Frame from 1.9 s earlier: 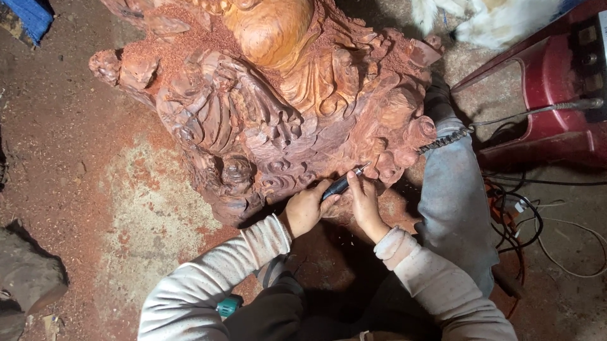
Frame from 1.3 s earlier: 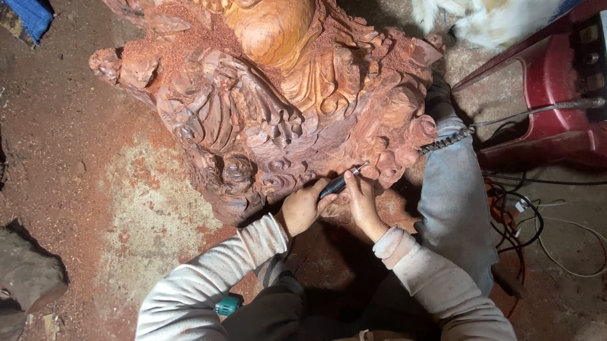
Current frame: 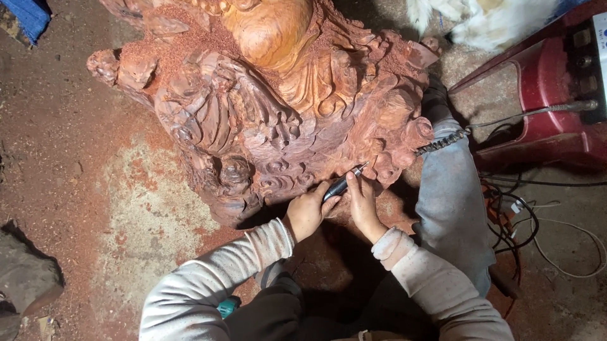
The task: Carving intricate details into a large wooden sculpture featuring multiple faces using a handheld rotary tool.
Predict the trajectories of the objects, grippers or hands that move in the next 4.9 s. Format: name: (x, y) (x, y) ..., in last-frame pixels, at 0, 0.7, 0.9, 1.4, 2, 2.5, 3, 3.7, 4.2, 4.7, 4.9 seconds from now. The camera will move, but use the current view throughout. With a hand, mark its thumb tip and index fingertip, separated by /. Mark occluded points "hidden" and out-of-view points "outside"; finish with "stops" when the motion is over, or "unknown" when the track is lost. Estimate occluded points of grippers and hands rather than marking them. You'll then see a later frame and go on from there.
black handheld rotary carving tool: (337, 188) (330, 188) (331, 187) (331, 187) (332, 187) (336, 185) (335, 187) (348, 211) stops
left hand: (336, 199)/(331, 186) (329, 200)/(324, 187) (330, 199)/(326, 187) (329, 200)/(326, 187) (331, 199)/(328, 186) (335, 196)/(333, 183) (333, 197)/(330, 186) (348, 218)/(345, 216) (347, 215)/(344, 212) (350, 213)/(346, 207) (351, 215)/(348, 208)
right hand: (350, 175)/(344, 186) (342, 176)/(334, 186) (344, 175)/(337, 185) (343, 175)/(335, 181) (344, 175)/(335, 185) (351, 174)/(344, 178) (350, 173)/(342, 180) (359, 186)/(341, 194) stops

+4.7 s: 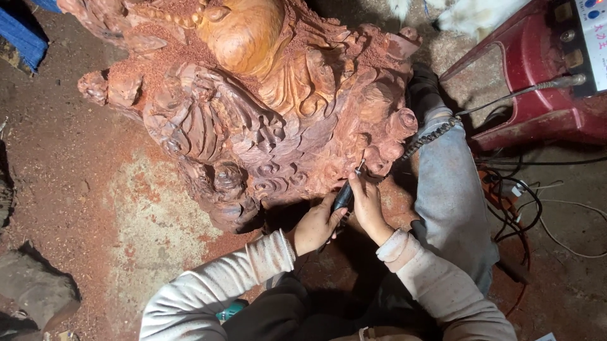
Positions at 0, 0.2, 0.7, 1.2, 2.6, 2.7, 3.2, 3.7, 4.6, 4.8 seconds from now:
black handheld rotary carving tool: (342, 199) (342, 200) (339, 205) (340, 209) (343, 198) (346, 196) (351, 194) (352, 194) (349, 214) (348, 219)
left hand: (343, 207)/(339, 201) (344, 209)/(341, 202) (344, 215)/(340, 212) (344, 216)/(341, 215) (347, 206)/(347, 202) (348, 205)/(347, 200) (354, 205)/(352, 201) (355, 203)/(352, 199) (354, 222)/(351, 219) (352, 229)/(349, 225)
right hand: (349, 172)/(333, 184) (349, 175)/(334, 186) (346, 180)/(333, 191) (343, 183)/(333, 195) (346, 171)/(334, 181) (352, 168)/(337, 178) (353, 167)/(337, 180) (352, 165)/(336, 179) (355, 185)/(340, 197) (355, 192)/(343, 198)

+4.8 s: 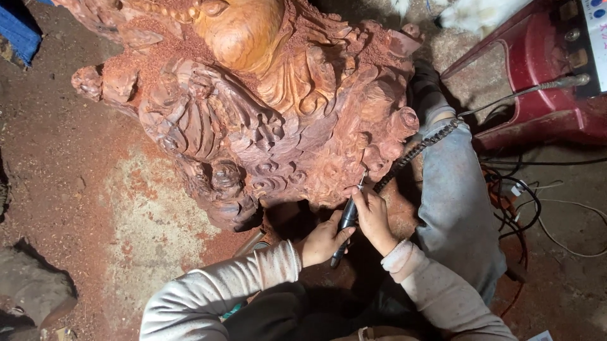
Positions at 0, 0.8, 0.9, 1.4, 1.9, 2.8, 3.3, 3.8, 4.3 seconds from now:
black handheld rotary carving tool: (348, 217) (359, 214) (360, 214) (345, 231) (348, 219) (347, 215) (345, 218) (354, 215) (354, 216)
left hand: (351, 227)/(348, 223) (365, 228)/(360, 220) (367, 229)/(361, 218) (352, 246)/(347, 233) (351, 231)/(348, 222) (353, 231)/(343, 215) (350, 231)/(336, 214) (361, 227)/(347, 213) (361, 228)/(344, 214)
right hand: (355, 190)/(343, 196) (355, 180)/(349, 195) (355, 179)/(346, 193) (343, 199)/(337, 210) (354, 186)/(351, 198) (347, 189)/(350, 197) (344, 191)/(349, 199) (354, 182)/(355, 196) (351, 184)/(355, 197)

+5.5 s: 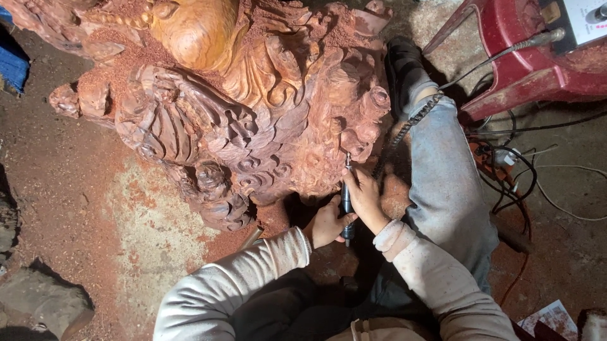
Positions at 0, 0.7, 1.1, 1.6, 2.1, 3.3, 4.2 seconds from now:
black handheld rotary carving tool: (347, 203) (348, 203) (348, 203) (348, 204) (348, 205) (340, 207) (334, 205)
left hand: (355, 215)/(339, 201) (357, 214)/(340, 200) (356, 215)/(339, 201) (357, 216)/(339, 201) (358, 218)/(339, 202) (347, 221)/(333, 205) (340, 222)/(327, 204)

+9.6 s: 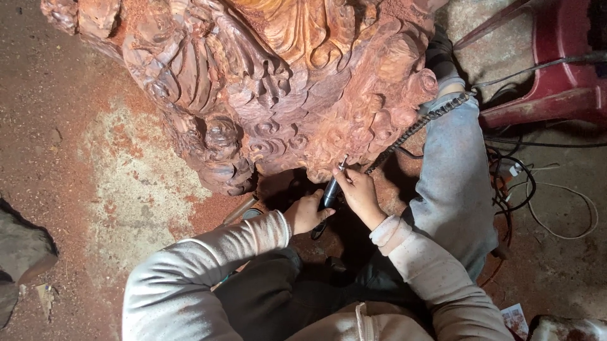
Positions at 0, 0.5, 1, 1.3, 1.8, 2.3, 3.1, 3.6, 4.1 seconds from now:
black handheld rotary carving tool: (329, 195) (329, 197) (328, 197) (329, 198) (329, 199) (330, 201) (326, 193) (323, 183) (322, 188)
left hand: (333, 210)/(321, 194) (334, 212)/(320, 196) (335, 214)/(319, 196) (337, 212)/(320, 195) (338, 214)/(321, 196) (338, 216)/(322, 199) (330, 209)/(319, 193) (321, 198)/(316, 187) (326, 202)/(317, 192)
right hand: (333, 170)/(336, 186) (331, 170)/(336, 187) (331, 170)/(337, 188) (331, 168)/(336, 186) (329, 172)/(336, 190) (329, 173)/(339, 190) (331, 171)/(333, 184) (336, 160)/(333, 172) (327, 163)/(330, 182)

